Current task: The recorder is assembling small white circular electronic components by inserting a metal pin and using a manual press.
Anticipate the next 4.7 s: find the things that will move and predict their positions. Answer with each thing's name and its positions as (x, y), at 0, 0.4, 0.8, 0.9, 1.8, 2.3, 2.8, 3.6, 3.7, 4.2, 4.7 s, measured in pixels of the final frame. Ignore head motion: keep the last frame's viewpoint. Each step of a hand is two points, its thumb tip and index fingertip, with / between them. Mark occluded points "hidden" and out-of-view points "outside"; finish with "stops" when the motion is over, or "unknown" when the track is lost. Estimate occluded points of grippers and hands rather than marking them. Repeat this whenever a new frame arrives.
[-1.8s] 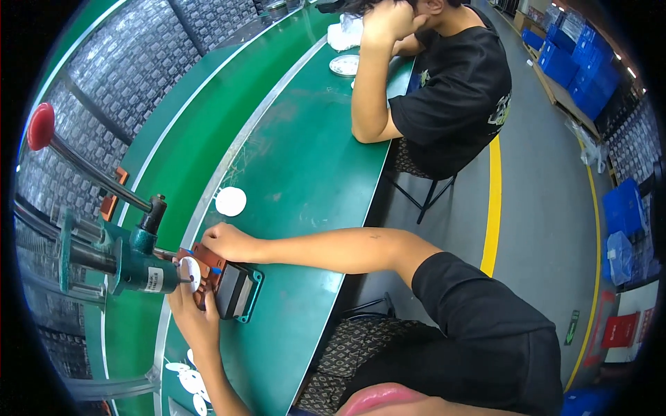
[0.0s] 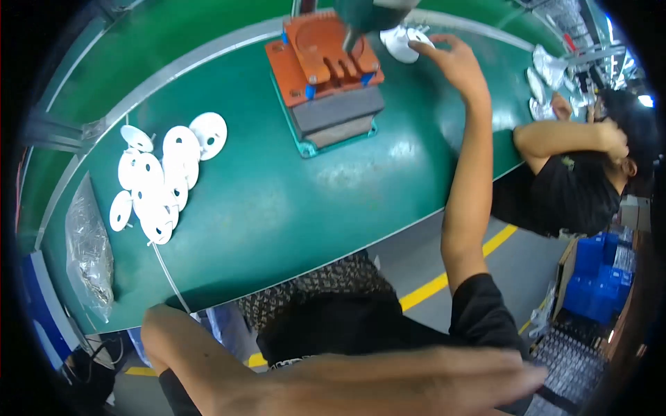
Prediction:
left hand: (182, 221)/(421, 201) (184, 312)/(339, 277) (176, 337)/(329, 311) (160, 344)/(354, 312) unknown
right hand: (416, 45)/(438, 40) (412, 59)/(434, 46) (412, 51)/(438, 33) (402, 52)/(430, 36) (414, 35)/(428, 34) (414, 33)/(431, 35) (417, 27)/(430, 30) (416, 32)/(429, 33) (417, 27)/(428, 28) (446, 26)/(447, 28) (451, 29)/(448, 28)

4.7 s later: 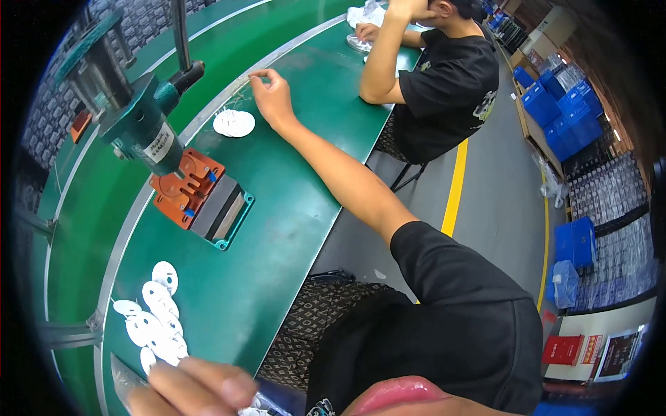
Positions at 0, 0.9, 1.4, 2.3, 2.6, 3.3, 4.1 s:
white plastic disc with pegs: hidden hidden (167, 318) (167, 318) (171, 317) (225, 302) (230, 300)
small metal pin: (249, 76) hidden hidden hidden hidden (231, 277) (237, 275)
left hand: outside (185, 392)/(169, 371) (127, 334)/(102, 312) (180, 329)/(145, 301) (186, 325)/(145, 298) (257, 306)/(217, 285) (229, 288)/(232, 294)
right hand: (250, 77)/(250, 76) (270, 72)/(262, 76) (272, 82)/(264, 84) (359, 199)/(346, 189) (336, 311)/(323, 321) (232, 261)/(228, 271) (244, 269)/(238, 264)

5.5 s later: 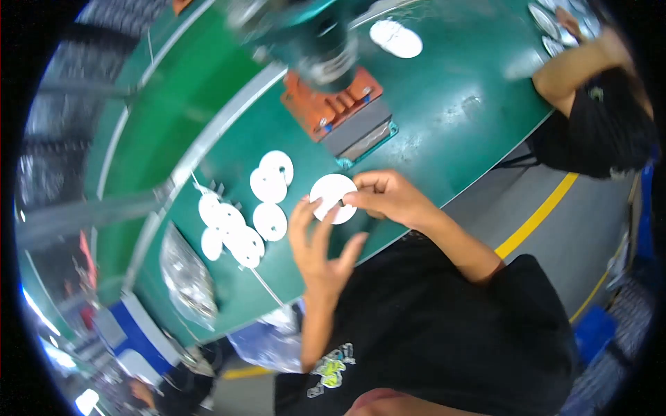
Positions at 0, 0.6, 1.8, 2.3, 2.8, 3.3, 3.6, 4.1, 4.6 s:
white plastic disc with pegs: (334, 199) (328, 111) (322, 85) (322, 85) (322, 85) (336, 90) (335, 87) (350, 102) (367, 193)
press lever with red knob: (416, 5) (416, 5) hidden outside outside stops
left hand: (349, 228)/(333, 208) (331, 138)/(334, 117) unknown
right hand: (346, 199)/(344, 207) (411, 155)/(399, 144) (374, 144)/(389, 102) (385, 141)/(401, 109) (361, 150)/(385, 99) (363, 161)/(385, 104) (365, 157)/(388, 101) (371, 155)/(392, 100) (377, 201)/(393, 147)

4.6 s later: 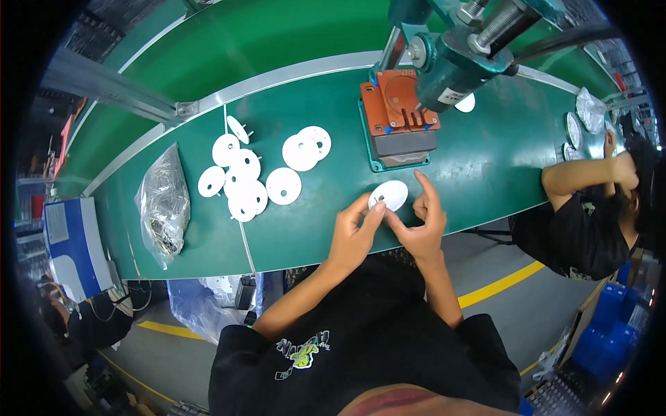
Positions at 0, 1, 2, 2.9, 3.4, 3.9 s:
white plastic disc with pegs: (388, 197) (467, 105) (467, 104) (463, 108) stops
white plastic disc with pegs: (300, 152) (298, 153) (352, 222) (365, 219) (359, 209) (348, 215)
left hand: (380, 207)/(386, 199) (309, 170)/(286, 134) (358, 241)/(342, 204) (373, 235)/(358, 196) (367, 229)/(358, 192) (369, 233)/(351, 208)
right hand: (383, 210)/(418, 171) (452, 114)/(478, 104) (456, 107)/(479, 102) (387, 270)/(380, 263) (409, 271)/(402, 270) (406, 260)/(398, 257)

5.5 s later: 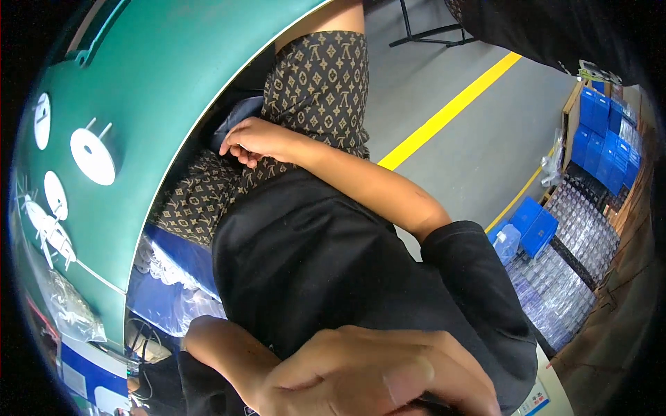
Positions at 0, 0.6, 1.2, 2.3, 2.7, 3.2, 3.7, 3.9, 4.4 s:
left hand: (320, 406)/(525, 374) (291, 115)/(294, 139) (229, 49)/(241, 47) (226, 55)/(233, 55) (239, 60)/(241, 65) (267, 72)/(271, 65) (226, 108)/(219, 104) (231, 126)/(222, 121) (236, 113)/(230, 119)
right hand: (226, 142)/(223, 154) (231, 141)/(226, 151) (261, 112)/(265, 119) (260, 106)/(256, 113) (260, 109)/(251, 114) (249, 123)/(243, 128) (264, 104)/(267, 99) (267, 132)/(277, 112) (269, 150)/(270, 117)

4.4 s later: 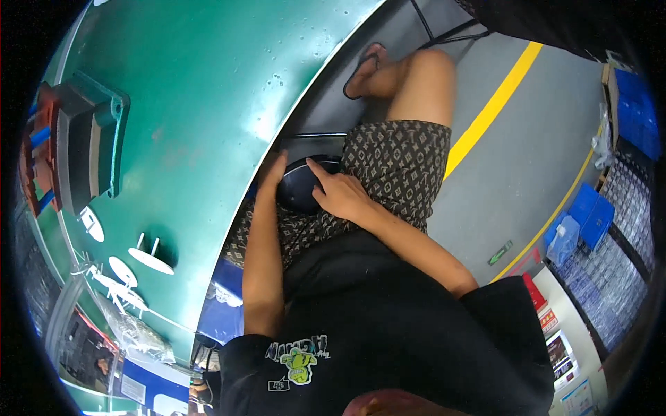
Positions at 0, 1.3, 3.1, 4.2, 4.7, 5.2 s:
left hand: (279, 150)/(275, 155) (282, 156)/(269, 154) (286, 143)/(273, 149) (277, 147)/(275, 152) (285, 135)/(278, 137) (301, 112)/(289, 109)
right hand: (314, 193)/(309, 159) (319, 218)/(313, 208) (470, 115)/(471, 113) (461, 103)/(459, 100) (364, 87)/(366, 84) (318, 93)/(316, 80)

